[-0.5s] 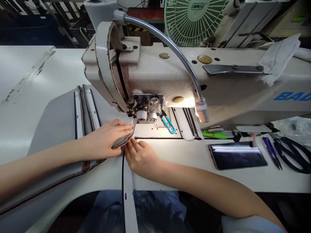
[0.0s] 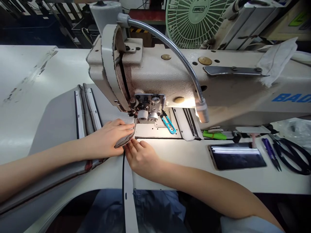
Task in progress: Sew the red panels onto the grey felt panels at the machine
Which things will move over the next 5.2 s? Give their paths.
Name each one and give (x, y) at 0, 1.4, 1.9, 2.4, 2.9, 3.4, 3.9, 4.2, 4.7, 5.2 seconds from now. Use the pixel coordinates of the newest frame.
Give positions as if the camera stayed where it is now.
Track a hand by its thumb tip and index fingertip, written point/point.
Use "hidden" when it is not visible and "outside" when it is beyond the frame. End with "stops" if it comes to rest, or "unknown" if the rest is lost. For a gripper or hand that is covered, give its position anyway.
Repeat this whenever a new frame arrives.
grey felt panel with red backing: (67, 129) (65, 134) (69, 130) (71, 126) (73, 130) (74, 131) (78, 129) (77, 128) (79, 121) (81, 115)
white plastic strip with black edge: (129, 184) (129, 184) (124, 182) (124, 176) (128, 167) (130, 164) (128, 162) (129, 159) (129, 153) (129, 149)
left hand: (120, 144)/(133, 135) (126, 139)/(134, 133) (131, 129)/(133, 129) (125, 131)/(129, 130) (124, 136)/(129, 132) (130, 132)/(133, 131) (130, 137)/(133, 134) (132, 134)/(135, 131) (130, 133)/(135, 127) (131, 132)/(135, 133)
right hand: (128, 152)/(126, 145) (131, 148)/(128, 142) (131, 144)/(130, 139) (133, 148)/(129, 141) (134, 142)/(131, 137) (134, 144)/(132, 139) (133, 147)/(132, 141) (133, 147)/(131, 140) (133, 147)/(132, 142) (133, 144)/(132, 140)

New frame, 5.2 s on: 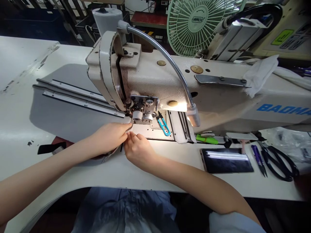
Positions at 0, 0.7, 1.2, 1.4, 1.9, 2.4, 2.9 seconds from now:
grey felt panel with red backing: (77, 111) (81, 103) (79, 95) (79, 92) (81, 84) (82, 79) (80, 78)
left hand: (125, 132)/(130, 132) (124, 131)/(127, 133) (124, 128)/(129, 129) (124, 125)/(128, 127) (125, 125)/(130, 123) (126, 122)/(130, 121) (126, 122)/(131, 123)
right hand: (127, 143)/(127, 139) (128, 140)/(127, 140) (133, 134)/(133, 135) (133, 130)/(132, 131) (135, 128)/(130, 126) stops

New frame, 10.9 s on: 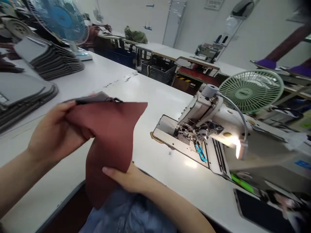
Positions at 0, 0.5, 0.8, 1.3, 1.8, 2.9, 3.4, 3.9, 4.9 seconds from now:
red fabric panel: (111, 142) (128, 154) (134, 160) (133, 159) (124, 144) (123, 140) (127, 145) (119, 145) (152, 175)
grey felt panel with white strips: (17, 89) (17, 89) (17, 89) (17, 89) (17, 89) (17, 89) outside (34, 90) (143, 128)
left hand: (75, 100)/(92, 91) (129, 117)/(131, 119) (135, 127)/(138, 122) (134, 124)/(132, 123) (128, 107)/(128, 108) (99, 182)/(101, 177) (23, 85)/(17, 98) (43, 62)/(54, 61) (161, 145)/(175, 139)
right hand: (102, 177)/(102, 155) (152, 148)/(155, 137) (149, 143)/(149, 130) (142, 141)/(143, 127) (139, 132)/(145, 120) (137, 127)/(138, 118) (159, 129)/(149, 122) (152, 130)/(145, 122) (167, 161)/(158, 153)

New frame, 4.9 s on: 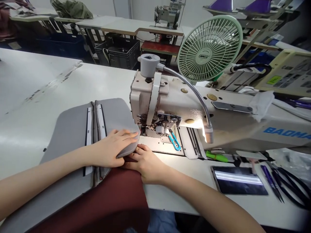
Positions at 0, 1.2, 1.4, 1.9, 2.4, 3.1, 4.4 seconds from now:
red fabric panel: (112, 204) (119, 202) (119, 201) (118, 200) (119, 200) (120, 198) (114, 197)
grey felt panel with white strips: (83, 146) (92, 140) (92, 141) (93, 141) (94, 139) (97, 135) (96, 138)
left hand: (120, 156)/(139, 138) (129, 152)/(142, 142) (129, 153)/(143, 142) (129, 154)/(143, 142) (135, 147)/(142, 140) (133, 143)/(141, 140) (133, 142)/(139, 143)
right hand: (133, 171)/(121, 165) (140, 171)/(127, 163) (140, 171)/(127, 163) (138, 172)/(128, 164) (143, 168)/(132, 157) (150, 167)/(135, 151) (139, 167)/(131, 149)

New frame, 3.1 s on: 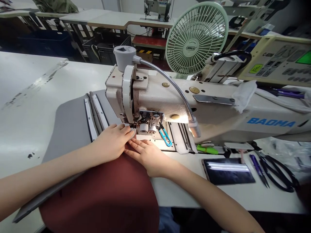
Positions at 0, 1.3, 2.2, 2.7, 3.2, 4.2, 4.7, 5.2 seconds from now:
red fabric panel: (109, 197) (102, 198) (82, 187) (95, 182) (97, 175) (99, 176) (99, 176) (102, 174)
grey felt panel with white strips: (78, 136) (73, 139) (79, 135) (80, 129) (85, 123) stops
left hand: (122, 141)/(131, 138) (122, 141)/(129, 141) (126, 142)/(133, 136) (119, 153)/(121, 154) (120, 148)/(134, 137) (120, 147)/(131, 137) (120, 147)/(130, 138) (123, 143)/(134, 134)
right hand: (141, 165)/(125, 149) (130, 165)/(121, 148) (122, 164)/(119, 152) (111, 199)/(109, 184) (108, 197)/(110, 183) (112, 196)/(113, 183) (114, 196)/(113, 183) (119, 191)/(117, 179)

